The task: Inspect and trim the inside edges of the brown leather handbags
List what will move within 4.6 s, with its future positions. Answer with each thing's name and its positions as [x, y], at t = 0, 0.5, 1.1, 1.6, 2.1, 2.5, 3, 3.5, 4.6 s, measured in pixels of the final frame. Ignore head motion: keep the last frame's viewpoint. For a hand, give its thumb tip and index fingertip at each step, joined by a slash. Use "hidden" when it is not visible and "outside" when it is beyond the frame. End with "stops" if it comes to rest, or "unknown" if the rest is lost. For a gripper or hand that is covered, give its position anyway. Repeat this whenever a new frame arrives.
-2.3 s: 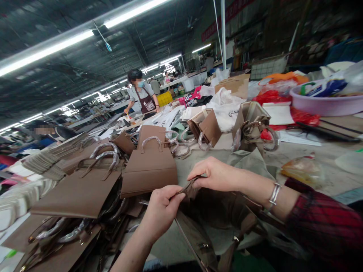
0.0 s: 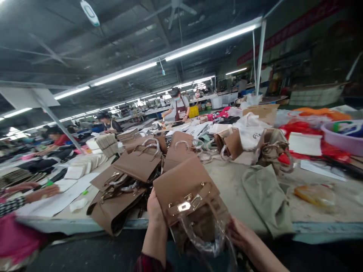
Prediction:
brown leather handbag: [192, 206] [182, 225] [206, 214] [215, 200] [210, 196] [210, 197] [216, 198] stops
left hand: [163, 185]/[165, 183] [158, 204]/[155, 198] [172, 191]/[171, 187] [200, 202]/[195, 187] [194, 195]/[195, 182] [195, 191]/[197, 190] [195, 197]/[201, 195] [196, 200]/[204, 192] [198, 196]/[204, 186]
right hand: [236, 219]/[224, 215] [210, 260]/[197, 236] [225, 218]/[223, 196] [234, 215]/[230, 198] [238, 203]/[226, 187] [213, 190]/[209, 189] [217, 190]/[212, 196] [219, 193]/[208, 194] [210, 191]/[209, 197]

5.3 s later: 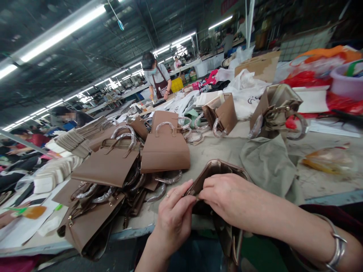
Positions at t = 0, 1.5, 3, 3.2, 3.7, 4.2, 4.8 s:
brown leather handbag: [218, 206] [217, 205] [220, 200] [219, 198] [220, 198] [218, 196] [224, 194]
left hand: [189, 203]/[199, 200] [192, 201]/[199, 195] [197, 191]/[192, 179] [200, 191]/[198, 186] [201, 191]/[200, 188] [206, 175]/[206, 183] [206, 173]/[201, 186]
right hand: [204, 198]/[204, 205] [204, 194]/[204, 200] [215, 173]/[220, 177] [216, 169]/[221, 174] [217, 167]/[217, 165] [218, 165]/[216, 166] [222, 158]/[223, 162]

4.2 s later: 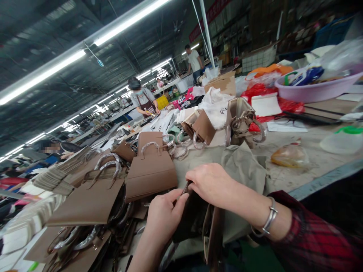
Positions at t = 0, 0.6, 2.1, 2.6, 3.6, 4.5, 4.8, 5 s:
brown leather handbag: [197, 215] [202, 212] [203, 215] [208, 215] [201, 205] [194, 216] stops
left hand: [185, 195]/[187, 203] [185, 193]/[182, 207] [191, 178]/[190, 172] [189, 177]/[188, 182] [184, 173]/[182, 179] [188, 191]/[190, 184] [189, 190]/[188, 192] [187, 187]/[185, 192]
right hand: [194, 182]/[193, 184] [196, 176]/[198, 178] [213, 200]/[205, 168] [223, 193]/[208, 168] [224, 218]/[219, 176] [208, 195]/[204, 192] [206, 190]/[203, 193] [205, 186]/[205, 190]

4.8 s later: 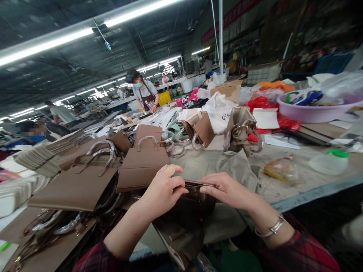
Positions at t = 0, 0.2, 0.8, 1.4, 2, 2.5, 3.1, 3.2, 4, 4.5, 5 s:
left hand: [185, 188]/[183, 190] [183, 184]/[180, 189] [181, 179]/[179, 185] [182, 179]/[180, 185] [179, 189]/[176, 192] [177, 193]/[175, 199] [183, 208]/[180, 212] [180, 196]/[179, 197] [181, 191]/[177, 198] [179, 193]/[183, 196] [178, 200]/[179, 206]
right hand: [202, 190]/[197, 192] [201, 186]/[200, 190] [200, 186]/[201, 192] [193, 182]/[193, 186] [195, 183]/[196, 187] [197, 186]/[191, 174] [201, 186]/[188, 188] [201, 186]/[190, 190] [206, 195]/[200, 199] [206, 191]/[199, 195] [205, 195]/[198, 200]

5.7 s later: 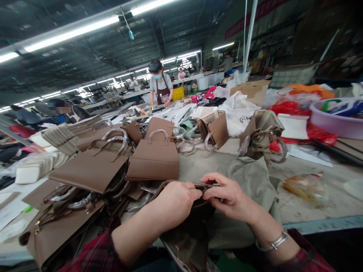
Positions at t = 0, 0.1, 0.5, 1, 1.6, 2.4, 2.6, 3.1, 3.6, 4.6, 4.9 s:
left hand: [196, 198]/[198, 202] [194, 198]/[195, 202] [193, 195]/[190, 200] [194, 216]/[199, 198] [184, 188]/[179, 195] [182, 185]/[179, 191] [181, 187]/[175, 192] [176, 184]/[174, 189] [170, 187]/[172, 188] [168, 192]/[172, 194] [167, 191]/[170, 192]
right hand: [213, 197]/[205, 200] [212, 196]/[205, 200] [201, 193]/[196, 181] [201, 189]/[196, 183] [201, 190]/[198, 187] [193, 192]/[194, 191] [193, 184]/[199, 192] [197, 186]/[199, 191] [189, 195]/[189, 188] [184, 184]/[193, 190] [180, 185]/[183, 185]

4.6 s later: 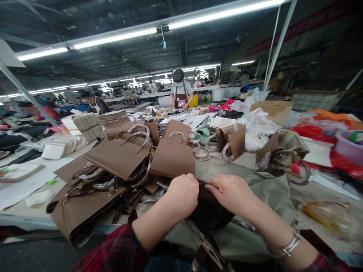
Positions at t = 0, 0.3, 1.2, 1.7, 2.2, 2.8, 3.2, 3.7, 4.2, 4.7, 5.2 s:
brown leather handbag: [206, 212] [206, 211] [219, 222] [221, 222] [220, 222] [219, 223] [220, 223] [220, 222] [219, 223] [224, 223] [218, 223]
left hand: [193, 189]/[194, 192] [192, 188]/[193, 190] [198, 190]/[200, 193] [207, 197]/[210, 195] [207, 189]/[209, 193] [207, 192]/[205, 194] [205, 187]/[203, 192] [205, 187]/[209, 192] [196, 197]/[207, 189] [205, 191]/[206, 194] [196, 192]/[201, 186]
right hand: [208, 185]/[215, 192] [204, 185]/[205, 186] [222, 194]/[231, 207] [222, 195]/[229, 206] [214, 192]/[225, 200] [217, 187]/[223, 197] [217, 193]/[224, 201] [213, 189]/[220, 196] [220, 186]/[224, 195] [218, 189]/[215, 186] [216, 184]/[221, 191]

